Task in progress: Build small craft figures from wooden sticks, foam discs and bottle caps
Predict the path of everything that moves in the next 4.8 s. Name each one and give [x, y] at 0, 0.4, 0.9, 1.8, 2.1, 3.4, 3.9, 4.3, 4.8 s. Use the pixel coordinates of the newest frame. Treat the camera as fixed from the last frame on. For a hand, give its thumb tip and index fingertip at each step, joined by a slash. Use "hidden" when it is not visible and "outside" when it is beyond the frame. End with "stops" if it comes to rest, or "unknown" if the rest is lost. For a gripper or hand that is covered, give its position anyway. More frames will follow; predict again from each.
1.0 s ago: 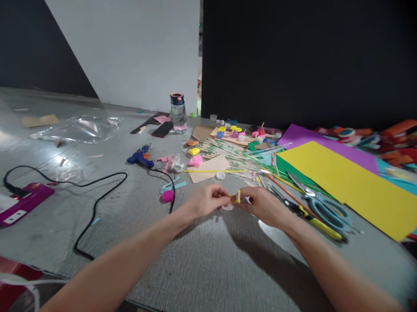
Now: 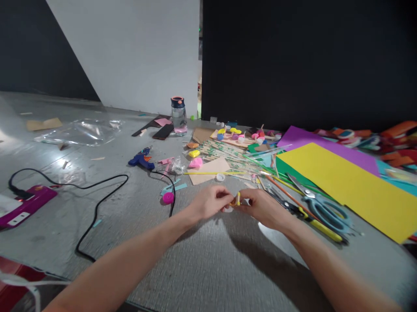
small yellow stick model with white cap wheels: [238, 202] [238, 202] [238, 201] [243, 209] stops
flat orange clay disc: [233, 201] [233, 201] [233, 200] [231, 193] [234, 191] [244, 194] [239, 193] [223, 176] [243, 198]
left hand: [233, 199]/[233, 204] [234, 202]/[234, 204] [229, 197]/[226, 205] [230, 188]/[231, 188] [237, 191]/[235, 190] [240, 197]/[238, 190] [236, 196]/[235, 194] [220, 176]/[216, 172] [242, 205]/[242, 197]
right hand: [234, 205]/[239, 210] [235, 205]/[237, 209] [234, 204]/[236, 209] [246, 189]/[240, 187] [237, 196]/[226, 183] [242, 199]/[235, 186] [242, 194]/[234, 187] [273, 170]/[266, 167] [244, 199]/[240, 192]

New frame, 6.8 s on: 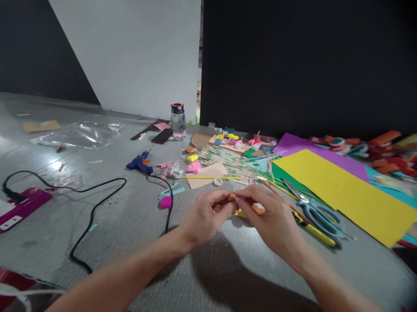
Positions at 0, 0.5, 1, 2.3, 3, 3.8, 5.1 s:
left hand: [236, 205]/[242, 202] [238, 203]/[239, 201] [238, 199]/[237, 202] [232, 194]/[232, 197] [233, 198]/[237, 195] [236, 209]/[239, 205] [234, 197]/[232, 209]
right hand: [237, 199]/[233, 200] [237, 199]/[232, 201] [237, 198]/[236, 205] [239, 200]/[225, 185] [237, 199]/[231, 198] [238, 196]/[236, 198] [242, 196]/[238, 196]

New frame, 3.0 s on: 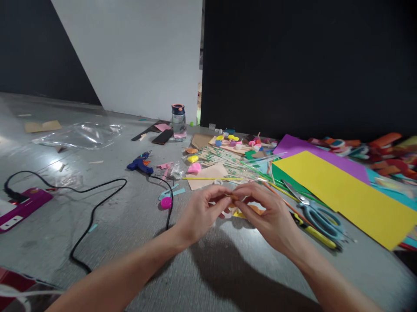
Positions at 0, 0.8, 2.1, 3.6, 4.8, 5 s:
left hand: [233, 199]/[237, 197] [236, 211]/[239, 206] [234, 199]/[232, 210] [232, 192]/[230, 194] [237, 203]/[237, 204] [235, 201]/[235, 202]
right hand: [237, 201]/[231, 199] [238, 197]/[237, 199] [242, 197]/[238, 197] [241, 199]/[228, 189] [234, 209]/[226, 195] [237, 206]/[232, 183]

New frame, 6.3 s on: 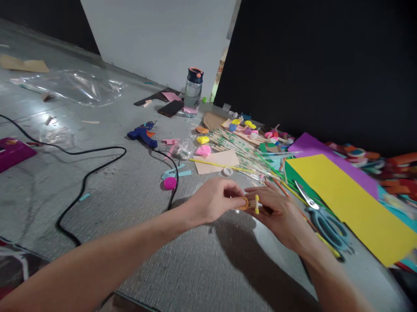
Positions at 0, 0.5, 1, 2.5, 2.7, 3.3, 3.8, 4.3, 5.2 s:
small yellow stick model with white cap wheels: [257, 207] [254, 208] [247, 207] [246, 207] [245, 206] [238, 189] [238, 191] [237, 191] [241, 191]
flat orange clay disc: [244, 204] [244, 204] [239, 204] [233, 196] [232, 195] [224, 179] stops
left hand: [247, 203]/[245, 203] [245, 201]/[242, 204] [242, 202]/[239, 203] [229, 212]/[231, 199] [229, 205]/[228, 201] [223, 191]/[217, 188] [223, 192]/[219, 187] stops
right hand: [246, 207]/[240, 206] [247, 207]/[247, 214] [245, 206]/[243, 214] [271, 192]/[266, 184] [300, 186]/[290, 181] [274, 191]/[269, 187] [254, 194]/[251, 196] [264, 188]/[256, 183] [256, 190]/[248, 190]

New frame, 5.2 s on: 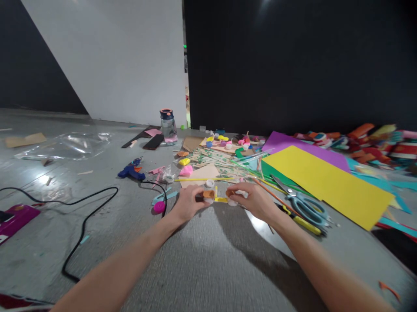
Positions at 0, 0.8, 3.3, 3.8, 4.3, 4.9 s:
small yellow stick model with white cap wheels: [222, 198] [220, 190] [206, 143] [227, 178] [227, 184] [227, 185]
flat orange clay disc: [208, 194] [206, 185] [195, 142] [217, 172] [217, 181] [215, 184]
left hand: [209, 203]/[206, 199] [207, 195]/[206, 191] [196, 149]/[196, 150] [212, 178]/[211, 180] [217, 187]/[215, 185] [213, 195]/[215, 184]
right hand: [231, 194]/[226, 196] [252, 190]/[247, 191] [245, 202]/[240, 210] [246, 146]/[248, 144] [238, 147]/[240, 143] [252, 144]/[254, 140]

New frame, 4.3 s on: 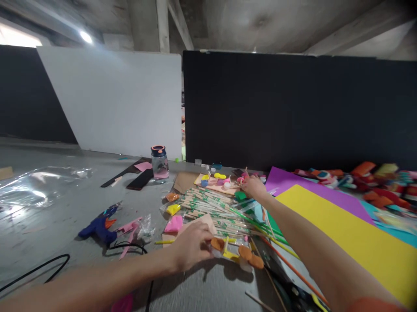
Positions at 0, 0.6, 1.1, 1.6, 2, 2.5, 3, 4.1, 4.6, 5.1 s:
small yellow stick model with white cap wheels: [232, 255] [232, 257] [243, 265] stops
wooden stick figure with red bottle cap: [241, 179] [243, 178] [253, 171] [253, 210] outside outside outside hidden hidden hidden
flat purple clay disc: hidden hidden hidden [269, 178] [315, 258] [297, 283] outside [240, 311] outside hidden
flat purple clay disc: hidden hidden hidden hidden [349, 280] [344, 306] [314, 274] outside outside hidden
left hand: [217, 256]/[215, 251] [213, 270]/[215, 251] [199, 234]/[206, 222] [244, 201]/[244, 193] [278, 271]/[274, 264] outside [222, 300]/outside [246, 289]/[259, 311] outside [246, 288]/[237, 275]
right hand: [241, 187]/[242, 182] [255, 183]/[257, 178] [256, 178]/[258, 173] [271, 210]/[262, 206] outside/[286, 297] outside outside unknown

